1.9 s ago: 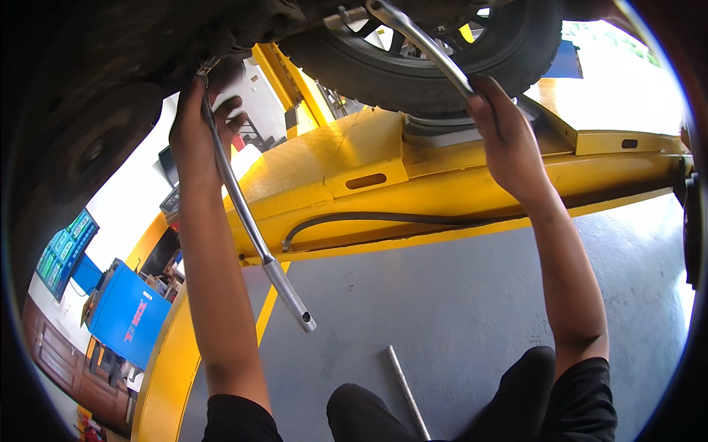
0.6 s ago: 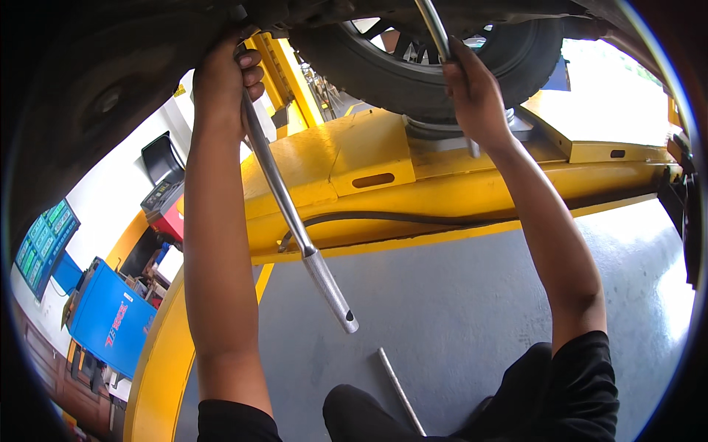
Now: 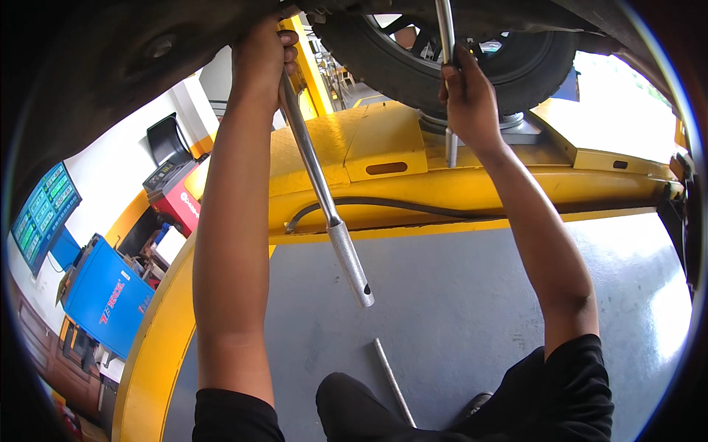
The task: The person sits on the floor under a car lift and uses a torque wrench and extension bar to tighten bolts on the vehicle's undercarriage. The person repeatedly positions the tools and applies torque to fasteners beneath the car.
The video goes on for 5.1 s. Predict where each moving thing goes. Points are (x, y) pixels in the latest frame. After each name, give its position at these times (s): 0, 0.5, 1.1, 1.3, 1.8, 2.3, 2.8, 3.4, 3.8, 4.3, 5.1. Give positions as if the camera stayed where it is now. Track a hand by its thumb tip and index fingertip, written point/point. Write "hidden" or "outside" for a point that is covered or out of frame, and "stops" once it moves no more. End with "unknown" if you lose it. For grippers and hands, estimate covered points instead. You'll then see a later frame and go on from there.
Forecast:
long chrome wrench with knurled grip: (311, 164) (314, 170) (319, 162) (316, 165) (303, 165) (299, 168) (326, 171) (298, 188) (348, 161) (321, 138) (328, 109)
smooth chrome socket wrench bar: (448, 61) (448, 72) (446, 90) (444, 92) (441, 90) (447, 88) (466, 86) (453, 95) (439, 98) (449, 93) (456, 96)
left hand: (279, 15)/(284, 28) (300, 55)/(291, 51) (294, 57)/(280, 53) (292, 60)/(283, 57) (290, 60)/(279, 51) (297, 47)/(291, 47) (307, 51)/(312, 59) (310, 196)/(329, 192) (293, 2)/(294, 14) (280, 16)/(294, 19) (282, 3)/outside
right hand: (445, 70)/(446, 50) (426, 141)/(429, 159) (427, 147)/(433, 158) (426, 147)/(432, 159) (423, 149)/(428, 159) (426, 148)/(431, 161) (441, 155)/(448, 163) (437, 107)/(439, 120) (444, 73)/(442, 82) (458, 89)/(463, 95) (349, 163)/(360, 166)

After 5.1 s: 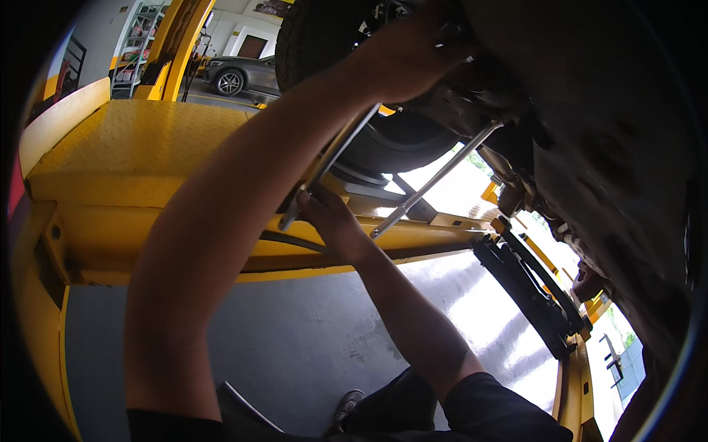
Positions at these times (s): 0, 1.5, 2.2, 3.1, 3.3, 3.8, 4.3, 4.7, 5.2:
long chrome wrench with knurled grip: (352, 130) (366, 161) (426, 187) (452, 217) (420, 249) (453, 224) (367, 101) (457, 133) (390, 140)
left hand: (477, 44)/(466, 20) (463, 16)/(447, 27) (457, 30)/(452, 34) (458, 36)/(453, 55) (471, 62)/(455, 81) (499, 90)/(472, 108) (496, 83)/(449, 97) (581, 175)/(461, 104) (556, 191)/(484, 165)
right hand: (299, 191)/(291, 194) (315, 280)/(315, 263) (388, 300)/(384, 284) (446, 440)/(433, 372) (442, 395)/(416, 370) (417, 34)/(389, 14) outside (464, 0)/outside outside

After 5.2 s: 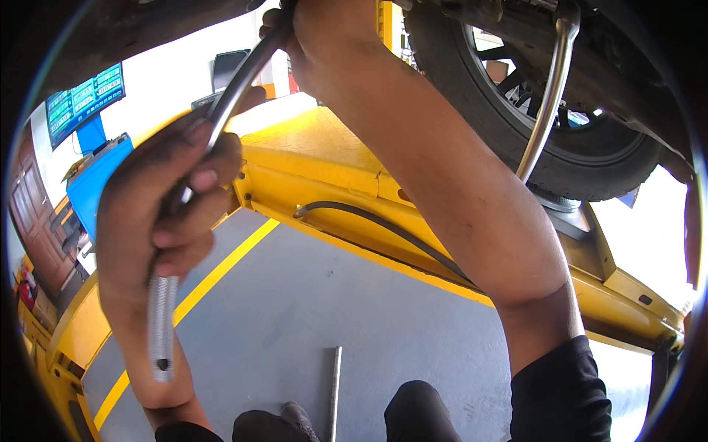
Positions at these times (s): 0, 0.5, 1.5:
long chrome wrench with knurled grip: (215, 127) (292, 110) (314, 133)
left hand: (162, 123)/(216, 116) (308, 139)/(296, 110) (337, 154)/(324, 109)
right hand: outside/(251, 0) outside outside

